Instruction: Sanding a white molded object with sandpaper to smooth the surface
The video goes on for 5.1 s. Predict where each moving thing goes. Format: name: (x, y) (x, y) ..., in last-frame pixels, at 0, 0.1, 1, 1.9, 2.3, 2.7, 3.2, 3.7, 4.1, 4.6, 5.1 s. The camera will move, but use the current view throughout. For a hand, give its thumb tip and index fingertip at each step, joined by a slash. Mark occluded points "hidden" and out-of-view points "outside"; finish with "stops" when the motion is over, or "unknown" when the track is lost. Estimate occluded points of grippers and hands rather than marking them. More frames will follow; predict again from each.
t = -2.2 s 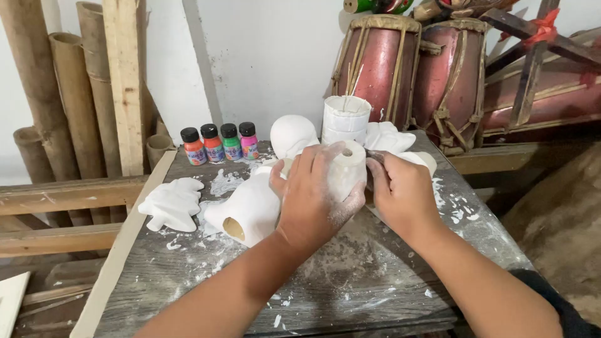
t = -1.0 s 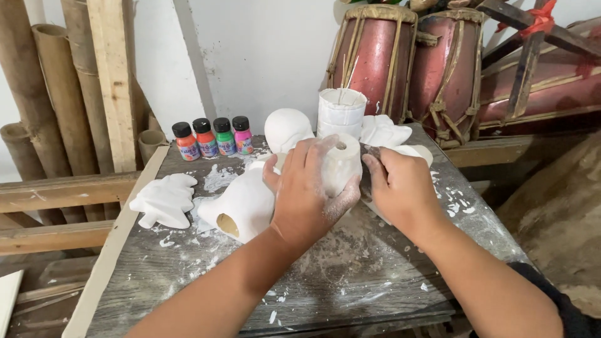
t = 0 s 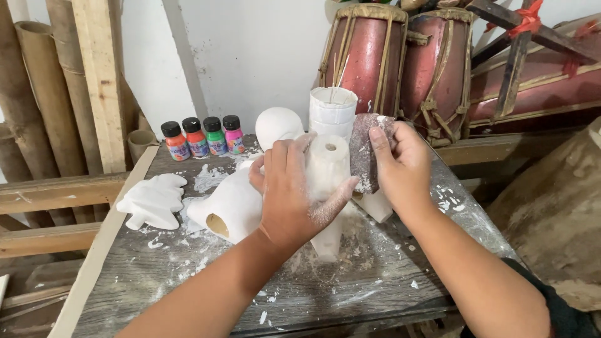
piece of reddish-brown sandpaper: (365, 151) (363, 150) (352, 147) (350, 150) (353, 163) (355, 156) (353, 169) (348, 155) (354, 158) (355, 144) (338, 177)
left hand: (355, 184)/(312, 135) (352, 184)/(316, 139) (350, 181)/(328, 144) (349, 181)/(328, 145) (350, 181)/(330, 146) (349, 185)/(331, 149) (349, 185)/(331, 148) (345, 180)/(325, 147) (344, 181)/(326, 148) (363, 194)/(308, 134) (350, 191)/(317, 148)
right hand: (376, 126)/(372, 139) (370, 128)/(365, 138) (355, 144)/(331, 165) (349, 150)/(328, 157) (351, 155)/(329, 161) (361, 148)/(342, 174) (345, 151)/(323, 168) (350, 149)/(332, 171) (366, 150)/(354, 178) (367, 145)/(346, 151) (341, 199)/(325, 179)

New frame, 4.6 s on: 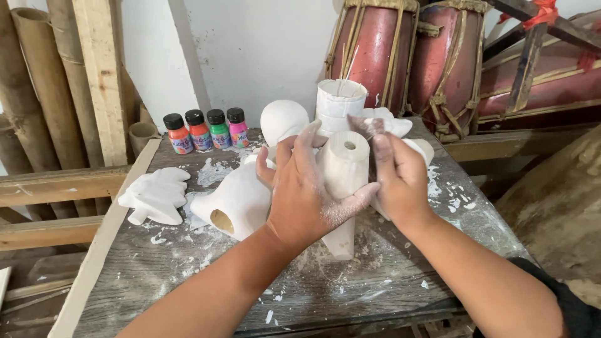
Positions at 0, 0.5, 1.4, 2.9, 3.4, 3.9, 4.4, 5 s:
piece of reddish-brown sandpaper: (367, 139) (351, 173) (382, 128) (347, 129) (349, 120) stops
left hand: (375, 191)/(319, 128) (362, 188)/(327, 143) (366, 189)/(324, 131) (366, 199)/(330, 147) (369, 195)/(329, 141) stops
right hand: (380, 140)/(357, 146) (353, 196)/(337, 175) (399, 121)/(389, 114) (356, 155)/(335, 146) (358, 143)/(340, 136) (364, 136)/(349, 129) (365, 136)/(350, 129) (367, 138)/(347, 134)

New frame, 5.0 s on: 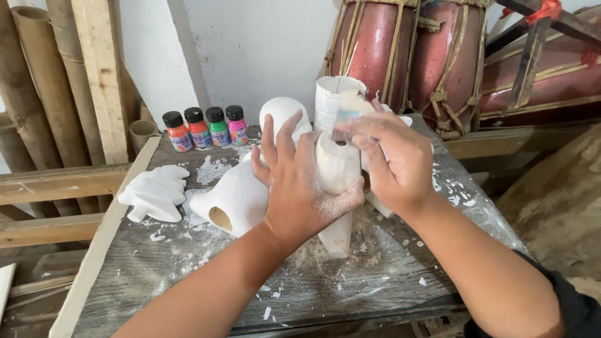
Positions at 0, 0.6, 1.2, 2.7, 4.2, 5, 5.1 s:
piece of reddish-brown sandpaper: (349, 116) (338, 129) (339, 125) (344, 125) (346, 123) (341, 131) (361, 113)
left hand: (364, 191)/(324, 138) (367, 193)/(321, 143) (366, 190)/(322, 141) (374, 198)/(332, 150) (366, 194)/(331, 142) (367, 194)/(326, 142) (362, 187)/(322, 142)
right hand: (362, 134)/(342, 131) (350, 154)/(331, 145) (353, 147)/(336, 145) (360, 150)/(338, 142) (360, 143)/(342, 140) (360, 151)/(339, 152) (371, 128)/(362, 127)

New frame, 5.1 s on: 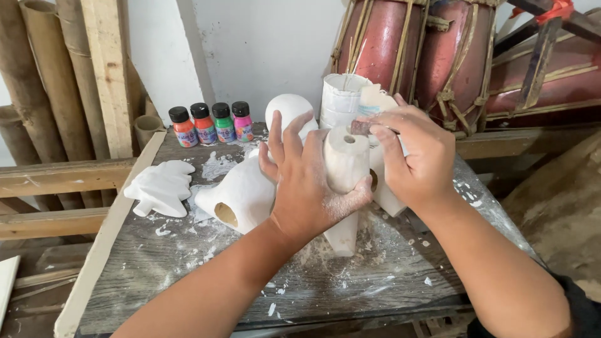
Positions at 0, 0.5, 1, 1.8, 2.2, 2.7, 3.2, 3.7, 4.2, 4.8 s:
white molded torso piece with a hole in its neck: (344, 180) (342, 179) (342, 181) (343, 182) (345, 181) (347, 182) (345, 184) (346, 187) (352, 187) (353, 190)
piece of reddish-brown sandpaper: (372, 111) (361, 119) (355, 131) (356, 130) (369, 117) (363, 116) (345, 127) (347, 128) (360, 119) (351, 127)
left hand: (371, 185)/(331, 140) (370, 186)/(327, 140) (372, 190)/(331, 138) (374, 189)/(332, 139) (374, 189)/(332, 138) (375, 190)/(335, 140) (379, 198)/(338, 133) (380, 198)/(338, 136) (377, 195)/(346, 146) (387, 205)/(348, 139)
right hand: (382, 126)/(372, 125) (373, 140)/(356, 141) (371, 153)/(352, 151) (369, 155)/(355, 160) (378, 131)/(361, 128) (375, 133)/(355, 132) (365, 154)/(339, 153) (372, 162)/(342, 162) (375, 141)/(351, 144) (375, 153)/(346, 154)

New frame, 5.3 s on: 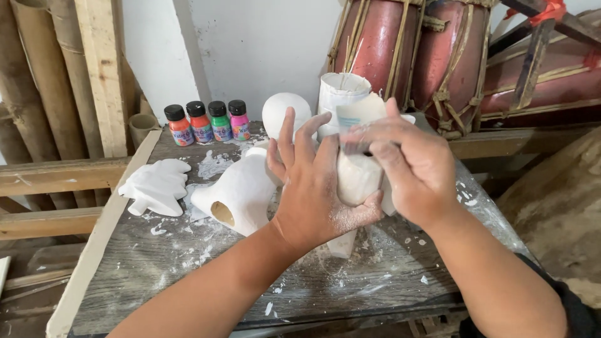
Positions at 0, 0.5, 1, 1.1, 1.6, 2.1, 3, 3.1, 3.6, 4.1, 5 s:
white molded torso piece with a hole in its neck: (353, 190) (352, 187) (350, 186) (350, 185) (346, 184) (345, 184) (348, 185) (346, 187) (347, 184) (341, 179) (343, 182)
piece of reddish-brown sandpaper: (359, 120) (367, 115) (362, 119) (375, 114) (369, 117) (372, 120) (371, 124) (363, 129) (382, 122) (369, 134) (391, 144)
left hand: (384, 202)/(347, 150) (381, 199)/(347, 137) (375, 195)/(345, 141) (375, 193)/(344, 139) (374, 190)/(338, 135) (376, 194)/(339, 138) (375, 192)/(341, 136) (384, 203)/(345, 141) (371, 196)/(336, 125) (361, 185)/(346, 124) (357, 172)/(339, 126)
right hand: (376, 143)/(352, 139) (386, 127)/(366, 124) (373, 139)/(356, 140) (380, 134)/(361, 130) (381, 133)/(361, 135) (381, 135)/(365, 141) (381, 134)/(365, 139) (373, 161)/(355, 161) (402, 110)/(391, 117) (378, 120)/(366, 129) (403, 117)/(395, 129)

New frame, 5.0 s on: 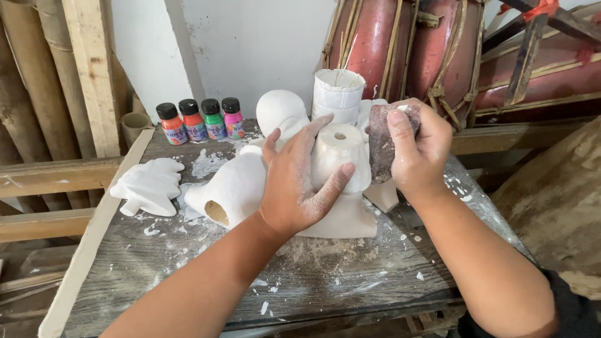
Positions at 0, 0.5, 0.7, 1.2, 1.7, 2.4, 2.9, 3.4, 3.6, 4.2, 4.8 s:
white molded torso piece with a hole in its neck: (335, 178) (335, 175) (323, 175) (318, 174) (319, 173) (327, 178) (324, 169) stops
piece of reddish-brown sandpaper: (383, 139) (391, 110) (358, 133) (358, 123) (361, 135) (365, 130) (356, 126) (361, 126) (363, 120) (356, 123) (353, 126)
left hand: (350, 168)/(330, 121) (335, 146)/(320, 119) (334, 142)/(309, 119) (338, 152)/(304, 114) (345, 152)/(307, 122) (356, 168)/(323, 129) (353, 162)/(310, 114) (355, 159)/(322, 115) (350, 162)/(329, 116) (345, 158)/(326, 133) (347, 160)/(326, 135)
right hand: (395, 112)/(387, 123) (415, 116)/(397, 106) (357, 136)/(347, 126) (357, 133)/(354, 117) (352, 132)/(350, 137) (363, 134)/(351, 123) (356, 131)/(342, 114) (358, 137)/(351, 114) (362, 131)/(353, 113) (362, 132)/(346, 115) (359, 131)/(346, 125)

